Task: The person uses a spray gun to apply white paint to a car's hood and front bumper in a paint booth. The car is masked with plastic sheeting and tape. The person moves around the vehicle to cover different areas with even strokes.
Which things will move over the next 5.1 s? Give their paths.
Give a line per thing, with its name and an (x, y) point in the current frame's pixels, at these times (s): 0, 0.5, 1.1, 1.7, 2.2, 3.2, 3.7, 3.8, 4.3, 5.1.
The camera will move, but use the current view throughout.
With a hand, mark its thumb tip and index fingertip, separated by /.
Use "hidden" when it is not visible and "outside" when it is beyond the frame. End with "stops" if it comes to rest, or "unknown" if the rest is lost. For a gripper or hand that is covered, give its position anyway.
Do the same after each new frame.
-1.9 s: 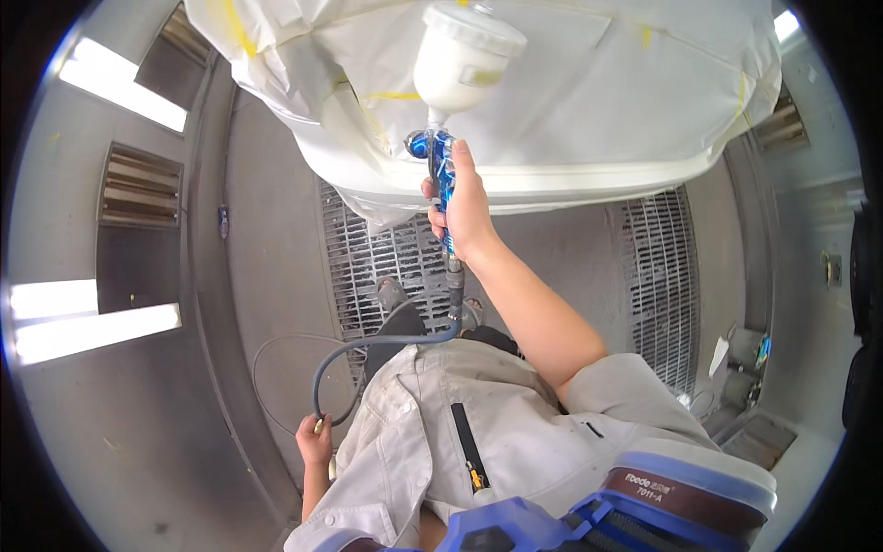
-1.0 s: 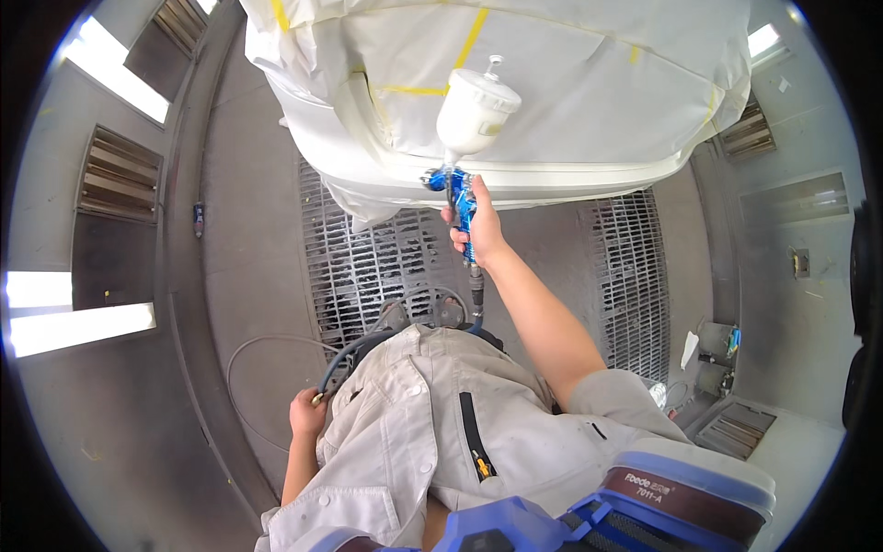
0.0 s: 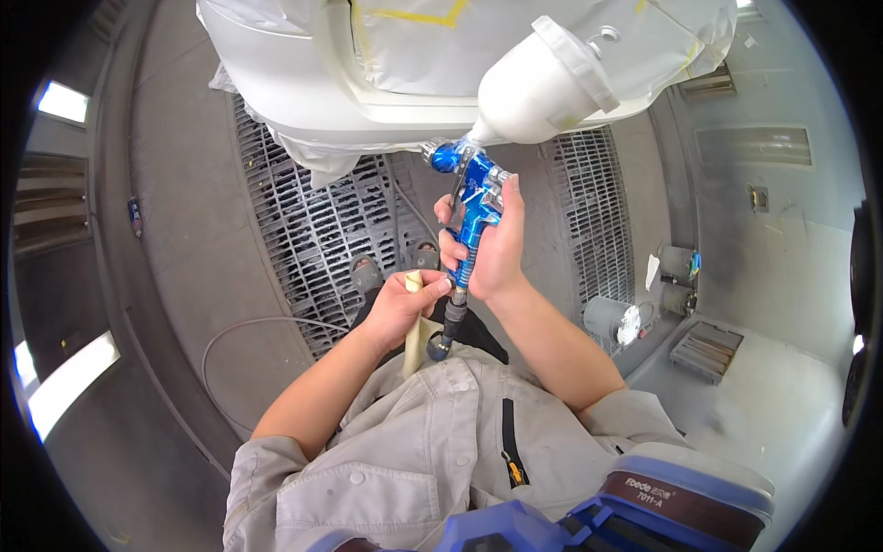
blue spray gun with white cup: (470, 159) (479, 157) (557, 116) (497, 132) (634, 140) (667, 148) (654, 155) (665, 166) (605, 185) (540, 200)
blue-gray air hose: (437, 348) (433, 342) (430, 307) (379, 322) (502, 258) (580, 224) (597, 254) (577, 242) (465, 302) (399, 281)
pale yellow tack cloth: (414, 324) (410, 321) (307, 298) (297, 378) (404, 335) (482, 357) (530, 369) (522, 368) (366, 379) (378, 389)
left hand: (447, 280)/(453, 285) (445, 277)/(453, 283) (374, 296)/(360, 293) (308, 374)/(296, 381) (418, 325)/(403, 334) (483, 326)/(473, 334) (534, 359)/(524, 356) (527, 359)/(518, 357) (375, 370)/(366, 370) (376, 357)/(371, 360)
right hand: (516, 173)/(453, 195) (523, 172)/(458, 197) (592, 111)/(540, 134) (526, 131)/(486, 161) (646, 147)/(619, 146) (678, 155)/(657, 149) (669, 166)/(645, 167) (677, 175)/(654, 169) (622, 205)/(586, 204) (559, 222)/(518, 220)

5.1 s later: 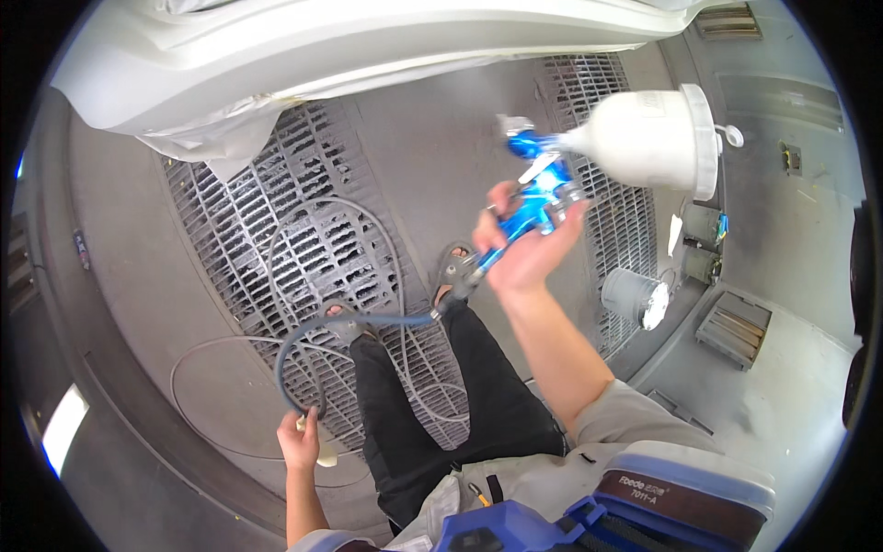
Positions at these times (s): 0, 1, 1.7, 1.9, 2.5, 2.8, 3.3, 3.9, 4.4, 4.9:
blue spray gun with white cup: (550, 157) (354, 210) (588, 144) (642, 124) (729, 93) (743, 75) (734, 74) (698, 99) (598, 137) (655, 103)
blue-gray air hose: (306, 327) (283, 377) (428, 282) (510, 320) (615, 270) (647, 188) (690, 194) (674, 246) (614, 353) (657, 280)
pale yellow tack cloth: (324, 454) (326, 479) (381, 418) (371, 468) (417, 369) (448, 300) (593, 353) (602, 406) (596, 490) (609, 440)
left hand: (317, 411)/(312, 414) (289, 443)/(296, 447) (364, 366)/(359, 374) (371, 412)/(361, 411) (436, 352)/(422, 353) (470, 291)/(444, 291) (600, 337)/(590, 337) (604, 388)/(597, 398) (568, 481)/(562, 485) (592, 417)/(585, 417)
right hand: (591, 200)/(508, 199) (386, 219)/(335, 242) (616, 167)/(565, 175) (668, 143)/(626, 158) (748, 111)/(722, 111) (758, 92)/(736, 97) (746, 88)/(726, 89) (710, 113)/(688, 117) (616, 145)/(590, 170) (670, 118)/(643, 124)

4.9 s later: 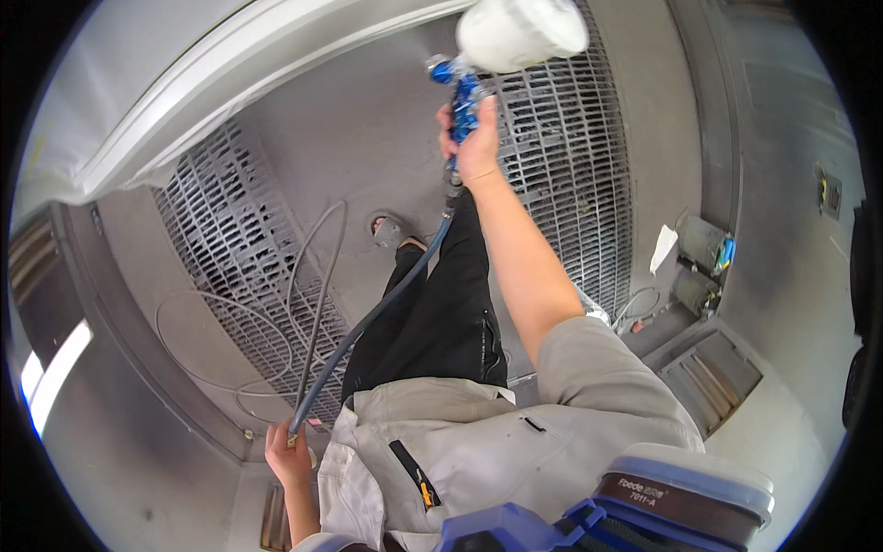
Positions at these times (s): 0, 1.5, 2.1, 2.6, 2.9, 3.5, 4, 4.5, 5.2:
blue spray gun with white cup: (465, 77) (686, 11) outside outside outside hidden hidden hidden hidden
blue-gray air hose: (352, 337) (541, 285) (519, 224) (445, 204) (423, 158) (427, 70) (547, 89) (676, 128) (711, 192)
pale yellow tack cloth: (309, 457) hidden hidden (314, 345) (289, 323) hidden hidden (498, 284) (623, 324)
left hand: (299, 428)/(292, 425) (310, 358)/(301, 356) (325, 328)/(315, 330) (307, 287)/(306, 282) (300, 255)/(294, 258) (321, 212)/(315, 215) (367, 229)/(357, 240) (515, 265)/(489, 274) (605, 277)/(591, 288)
right hand: (493, 95)/(445, 114) (713, 32)/(668, 20) outside outside unknown

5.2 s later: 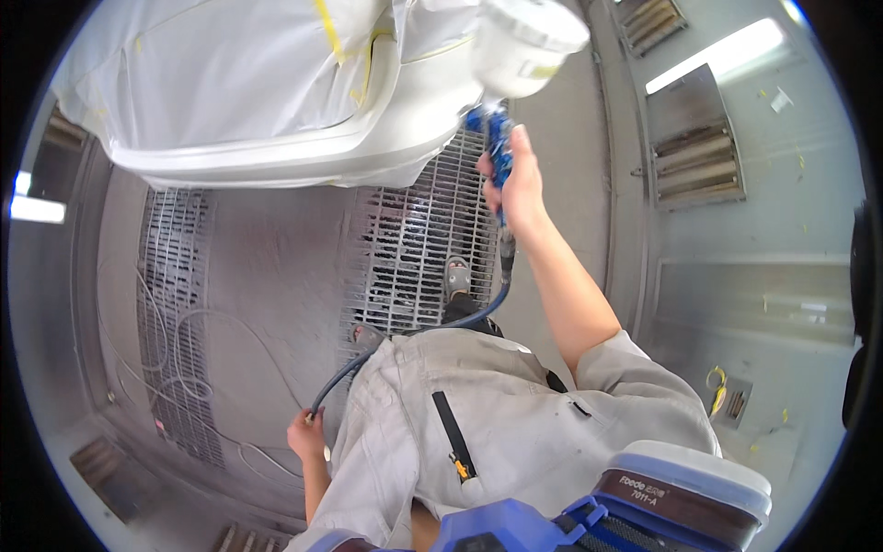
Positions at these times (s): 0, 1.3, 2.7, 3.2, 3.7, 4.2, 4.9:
blue spray gun with white cup: (495, 121) (427, 208) (408, 226) (476, 204) (497, 185) (521, 175) (580, 110)
blue-gray air hose: (356, 363) (342, 390) (398, 353) (438, 325) (436, 309) (482, 357) (437, 313)
pale yellow tack cloth: (326, 453) (317, 494) (312, 457) (340, 456) (367, 453) (376, 468) (384, 423)
left hand: (320, 409)/(309, 412) (297, 457)/(300, 469) (316, 424)/(303, 428) (346, 404)/(333, 406) (357, 420)/(352, 420) (374, 430)/(366, 427) (379, 378)/(372, 381)
right hand: (518, 128)/(486, 151) (454, 218)/(417, 238) (431, 226)/(397, 241) (501, 211)/(462, 216) (508, 195)/(484, 200) (539, 179)/(514, 194) (600, 125)/(564, 144)

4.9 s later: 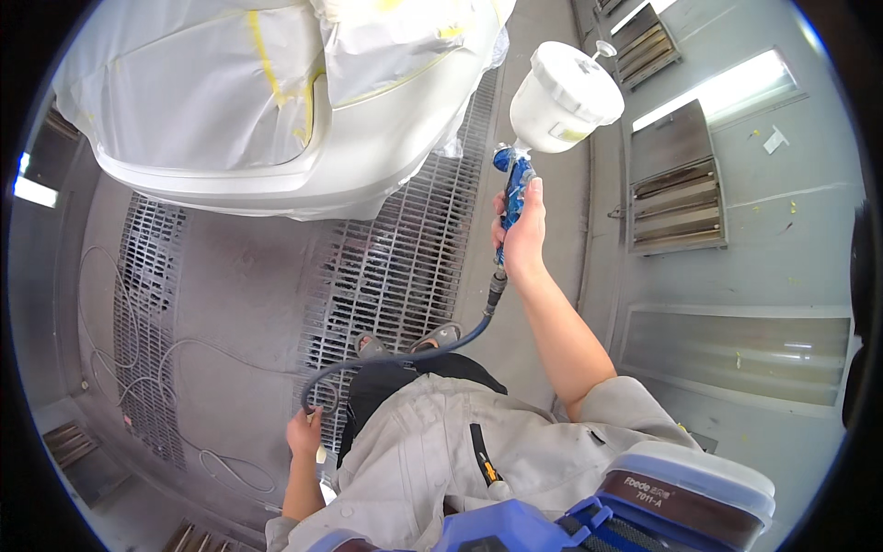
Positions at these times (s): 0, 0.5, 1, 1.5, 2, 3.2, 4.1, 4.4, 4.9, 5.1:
blue spray gun with white cup: (519, 161) (487, 127) (549, 104) (558, 93) (567, 122) (484, 179) (491, 150) (509, 154) (516, 130) (517, 151)
blue-gray air hose: (362, 362) (368, 363) (462, 322) (483, 293) (488, 314) (482, 340) (497, 260) (512, 257) (501, 247) (524, 269)
pale yellow tack cloth: (322, 453) (319, 436) (390, 439) (466, 435) hidden (544, 436) (542, 363) (565, 371) (560, 369) (562, 387)
left hand: (318, 410)/(313, 411) (321, 393)/(314, 395) (385, 393)/(373, 398) (446, 397)/(438, 405) (483, 408)/(476, 416) (518, 431)/(518, 431) (542, 356)/(539, 359) (537, 353)/(533, 356) (532, 351)/(529, 355) (534, 365)/(529, 369)
right hand: (540, 179)/(498, 199) (518, 135)/(474, 154) (578, 105)/(536, 127) (584, 95)/(553, 126) (589, 126)/(558, 151) (510, 178)/(488, 205) (505, 149)/(489, 169) (527, 147)/(513, 173) (532, 131)/(517, 153) (536, 143)/(520, 166)

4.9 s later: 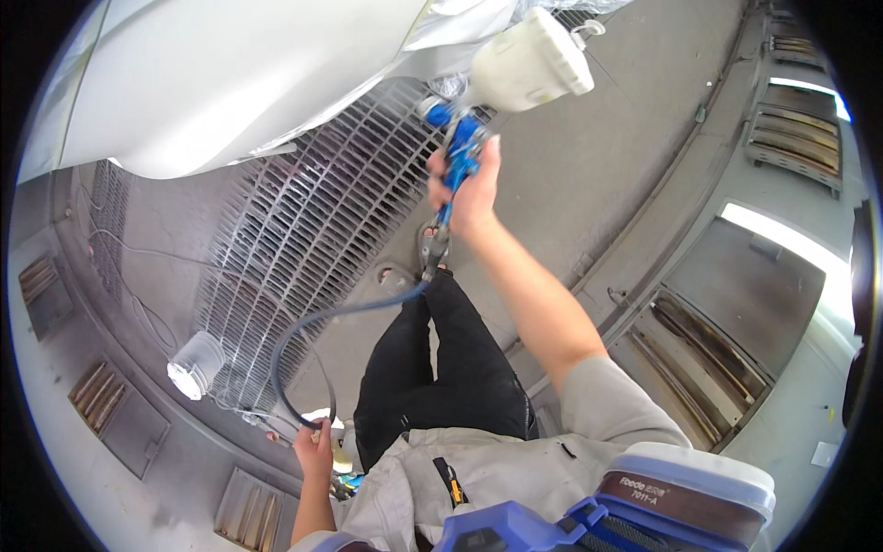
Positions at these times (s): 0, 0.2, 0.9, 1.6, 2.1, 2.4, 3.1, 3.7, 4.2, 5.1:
blue spray gun with white cup: (464, 121) (385, 187) (370, 179) (204, 99) hidden hidden hidden hidden outside outside
blue-gray air hose: (306, 320) (318, 367) (294, 370) (253, 399) (262, 413) (265, 424) (458, 355) (547, 341) (533, 330) (484, 248)
pale yellow tack cloth: (339, 461) (334, 473) (317, 460) (287, 453) (302, 447) (308, 423) (412, 417) (417, 434) (408, 446) (405, 438)
left hand: (327, 425)/(325, 424) (324, 435)/(321, 431) (302, 419)/(299, 416) (274, 415)/(271, 414) (286, 408)/(284, 408) (315, 413)/(308, 412) (426, 406)/(412, 408) (434, 419)/(421, 421) (423, 429)/(411, 429) (420, 425)/(411, 422)
right hand: (501, 137)/(441, 168) (437, 187)/(386, 215) (441, 194)/(386, 242) (281, 192)/(281, 222) unknown

